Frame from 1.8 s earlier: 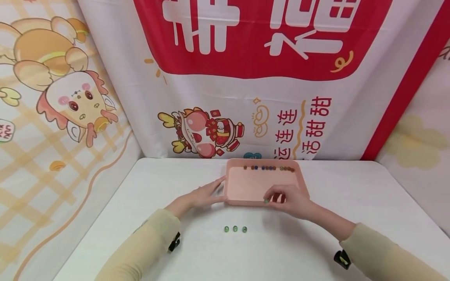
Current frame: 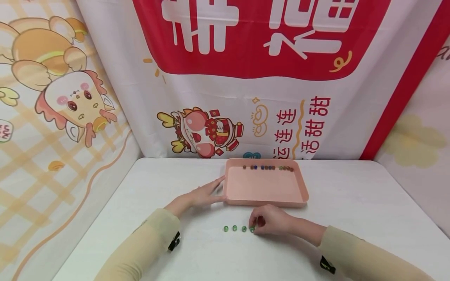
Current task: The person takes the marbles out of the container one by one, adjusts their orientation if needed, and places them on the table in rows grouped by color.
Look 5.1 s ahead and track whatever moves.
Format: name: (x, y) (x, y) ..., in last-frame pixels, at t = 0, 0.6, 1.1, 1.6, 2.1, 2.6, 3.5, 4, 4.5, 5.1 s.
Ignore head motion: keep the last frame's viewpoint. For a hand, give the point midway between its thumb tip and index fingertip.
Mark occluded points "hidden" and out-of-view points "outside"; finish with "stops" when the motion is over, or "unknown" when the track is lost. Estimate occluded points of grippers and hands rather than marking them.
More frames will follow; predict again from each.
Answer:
right hand: (248, 229) (251, 218) (261, 191) (270, 174) (278, 167) (276, 169) stops

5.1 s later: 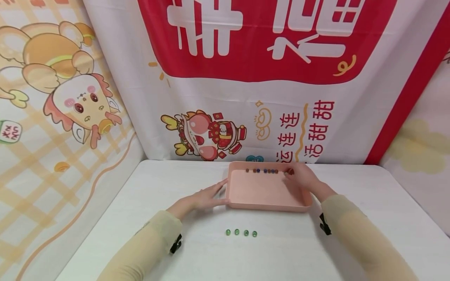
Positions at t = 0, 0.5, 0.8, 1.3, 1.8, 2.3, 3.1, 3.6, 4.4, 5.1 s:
green glass marble: (285, 173) (282, 176) (279, 183) (273, 198) (267, 218) (263, 229) (263, 233) stops
right hand: (279, 174) (277, 178) (274, 185) (267, 198) (262, 219) (261, 230) (258, 233) (258, 232) (271, 191) (281, 170)

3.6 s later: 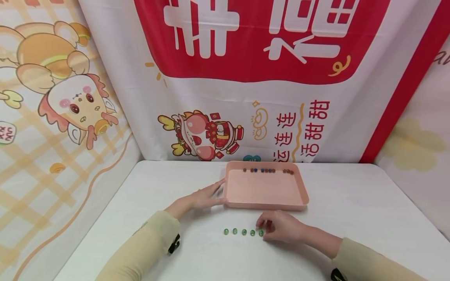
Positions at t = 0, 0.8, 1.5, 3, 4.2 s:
right hand: (256, 231) (268, 190) (279, 170) (279, 175) (279, 174)

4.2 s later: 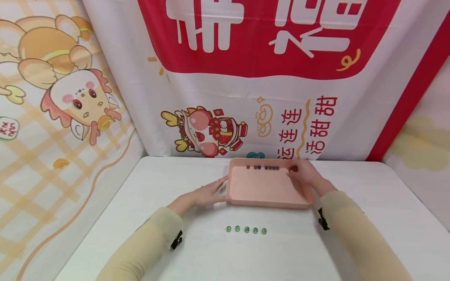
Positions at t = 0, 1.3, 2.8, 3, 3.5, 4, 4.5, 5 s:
amber glass marble: (288, 171) (285, 164) (247, 201) (241, 209) (229, 228) (228, 234) (227, 237) (228, 238)
right hand: (283, 171) (280, 166) (242, 202) (234, 211) (225, 229) (223, 236) stops

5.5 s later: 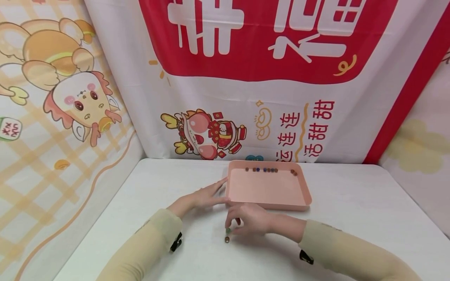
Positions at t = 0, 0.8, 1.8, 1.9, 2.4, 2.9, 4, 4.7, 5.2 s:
right hand: (226, 230) (259, 196) (287, 172) (288, 171) (289, 174) (289, 173) (291, 178) (291, 174) (289, 169)

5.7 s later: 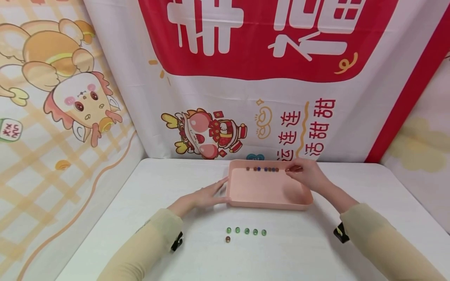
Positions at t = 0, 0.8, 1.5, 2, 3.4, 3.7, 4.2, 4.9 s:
amber glass marble: (288, 171) (270, 188) (249, 215) (239, 227) (237, 240) stops
right hand: (282, 171) (265, 188) (243, 216) (234, 227) (233, 241) (233, 239) (247, 219) (274, 187)

